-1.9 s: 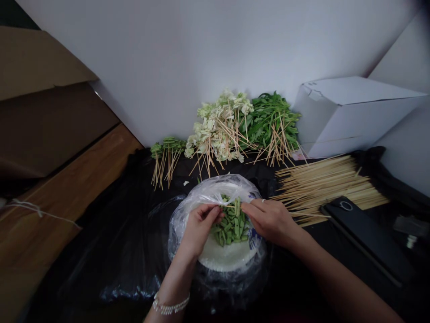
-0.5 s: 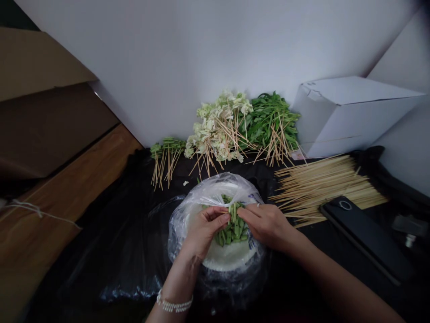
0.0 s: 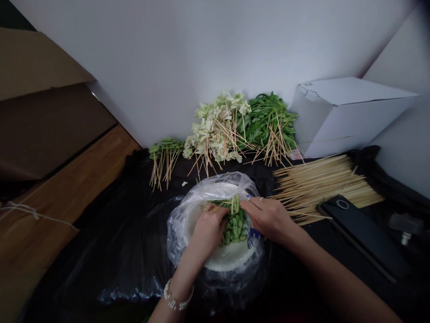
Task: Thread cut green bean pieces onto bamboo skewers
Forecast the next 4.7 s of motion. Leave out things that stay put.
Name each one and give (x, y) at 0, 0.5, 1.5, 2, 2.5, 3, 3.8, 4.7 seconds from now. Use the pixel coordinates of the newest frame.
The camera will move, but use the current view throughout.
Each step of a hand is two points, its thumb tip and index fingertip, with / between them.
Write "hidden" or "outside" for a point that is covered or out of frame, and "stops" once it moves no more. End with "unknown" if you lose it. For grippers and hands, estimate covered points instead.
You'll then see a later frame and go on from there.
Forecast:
green bean piece: hidden (222, 217) (223, 209) (227, 213) (231, 206) (230, 207) stops
left hand: (223, 221)/(234, 214) (222, 219)/(227, 217) (225, 212)/(221, 207) (226, 216)/(222, 210) (232, 221)/(228, 217) (228, 225)/(229, 223) (219, 213)/(221, 210) (224, 213)/(223, 209)

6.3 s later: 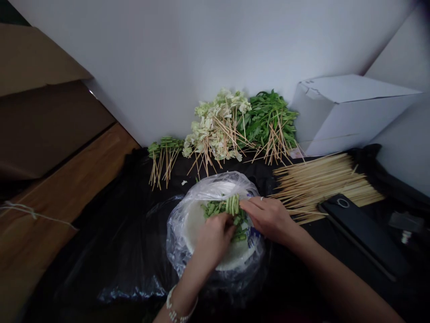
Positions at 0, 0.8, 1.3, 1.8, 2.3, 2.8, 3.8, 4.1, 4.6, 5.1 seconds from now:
green bean piece: hidden (217, 212) (218, 212) (221, 212) (222, 212) stops
left hand: (232, 227)/(235, 223) (219, 208)/(218, 207) (222, 211)/(220, 207) (222, 212)/(220, 209) (221, 213)/(224, 209) (212, 220)/(214, 219) (223, 210)/(222, 206) (220, 208)/(216, 206) (224, 210)/(221, 205) (226, 209)/(224, 209)

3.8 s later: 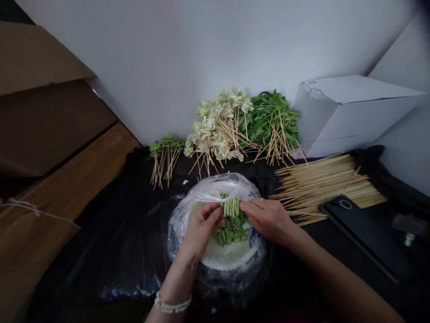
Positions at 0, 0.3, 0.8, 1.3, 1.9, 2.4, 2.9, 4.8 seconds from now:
bamboo skewer: (261, 209) (261, 209) (261, 210) (260, 211) (252, 215) (251, 215) (214, 199) (167, 160)
green bean piece: (238, 206) (237, 207) (237, 208) (238, 208) (229, 215) (228, 214) (184, 184) hidden
green bean piece: (234, 207) (235, 208) (234, 208) (235, 209) (225, 215) (225, 215) (180, 184) hidden
green bean piece: (232, 207) (231, 208) (232, 208) (232, 210) (222, 214) (221, 213) (176, 184) hidden
green bean piece: (228, 208) (228, 208) (228, 208) (229, 210) (219, 211) (218, 210) (171, 182) hidden
green bean piece: (225, 208) (225, 208) (226, 209) (226, 210) (215, 211) (215, 210) (167, 182) hidden
green bean piece: (221, 208) (219, 208) (222, 209) (224, 210) (213, 211) (212, 210) (163, 181) hidden
left hand: (224, 210)/(223, 205) (222, 207)/(218, 205) (226, 210)/(223, 205) (228, 208)/(225, 209) (227, 212)/(230, 211) (227, 212)/(231, 211) (185, 193)/(181, 182) (162, 191)/(160, 186)
right hand: (249, 208)/(242, 209) (249, 209)/(242, 211) (247, 210)/(242, 212) (247, 211)/(241, 214) (243, 217)/(239, 220) (244, 217)/(240, 222) (246, 213)/(237, 210) (286, 181)/(285, 184)

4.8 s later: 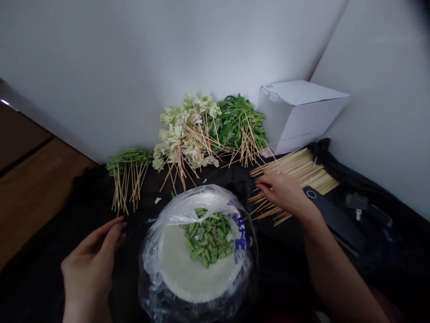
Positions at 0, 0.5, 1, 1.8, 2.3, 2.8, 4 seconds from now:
bamboo skewer: hidden (282, 183) (274, 183) (264, 210) (257, 219) (256, 219) (252, 222)
green bean piece: hidden hidden hidden (214, 223) (203, 235) (199, 227) (214, 228)
left hand: (122, 225)/(118, 218) (152, 245)/(149, 237) (214, 238)/(219, 235) (220, 234)/(217, 238) (207, 242)/(206, 231) (206, 239)/(201, 231) (203, 234)/(203, 227)
right hand: (260, 184)/(259, 187) (262, 193)/(258, 196) (254, 190)/(253, 191) (237, 220)/(226, 218) (232, 227)/(216, 223) (230, 228)/(218, 225) (226, 230)/(220, 228)

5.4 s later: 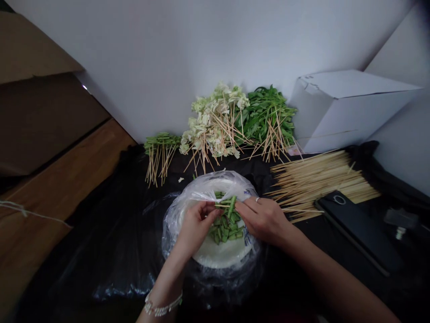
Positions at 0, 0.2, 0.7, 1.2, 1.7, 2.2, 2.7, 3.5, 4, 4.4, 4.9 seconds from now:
green bean piece: (232, 206) (232, 206) (232, 208) (231, 208) (232, 209) (231, 215) (237, 198) (235, 201) (233, 203) stops
green bean piece: (216, 207) (219, 215) (214, 209) (214, 208) (216, 211) (226, 218) (233, 199) (232, 202) (229, 205) stops
left hand: (222, 211)/(220, 207) (221, 215)/(219, 206) (218, 213)/(214, 205) (220, 214)/(215, 205) (217, 211)/(215, 210) (223, 221)/(220, 217) (208, 198)/(211, 193) (218, 208)/(219, 204) (220, 209)/(218, 204) (216, 206)/(217, 205) (218, 207)/(215, 206)
right hand: (243, 210)/(236, 208) (242, 210)/(237, 209) (243, 211)/(237, 210) (243, 212)/(236, 210) (244, 212)/(237, 211) (242, 217)/(236, 220) (247, 202)/(241, 202) (244, 205)/(239, 205) (243, 209)/(237, 208) stops

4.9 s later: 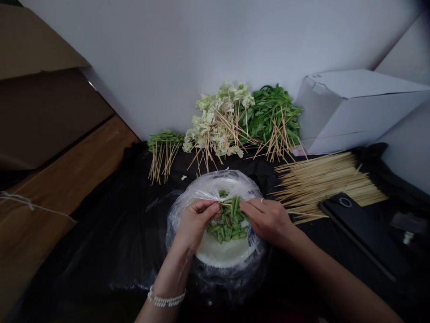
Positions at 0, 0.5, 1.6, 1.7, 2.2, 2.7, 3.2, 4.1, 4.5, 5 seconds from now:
bamboo skewer: (271, 210) (270, 212) (273, 209) (273, 209) (271, 209) (272, 210) (271, 211) (281, 204) stops
green bean piece: (237, 205) (236, 209) (237, 203) (237, 203) (237, 204) (236, 205) (236, 206) (245, 193) (243, 195) (242, 197)
green bean piece: (233, 205) (233, 210) (234, 203) (233, 203) (233, 205) (233, 206) (233, 207) (241, 193) (239, 195) (238, 198)
green bean piece: (220, 207) (229, 211) (230, 203) (230, 203) (230, 205) (229, 206) (229, 207) (237, 194) (236, 196) (235, 198)
green bean piece: hidden hidden hidden hidden (221, 207) (219, 208) (223, 208) (233, 195) (232, 196) (231, 198)
left hand: (222, 206)/(218, 204) (230, 211)/(227, 208) (207, 214)/(212, 209) (213, 213)/(217, 211) (221, 205)/(219, 207) (218, 206)/(219, 207) (222, 210)/(220, 207) (223, 210)/(227, 206) (229, 214)/(231, 206) (221, 218)/(229, 215)
right hand: (248, 209)/(239, 207) (245, 211)/(238, 212) (249, 207)/(242, 208) (248, 207)/(241, 207) (247, 207)/(240, 207) (247, 208)/(242, 210) (249, 209)/(239, 210) (254, 199)/(247, 196) (253, 200)/(246, 199) (251, 202)/(244, 200)

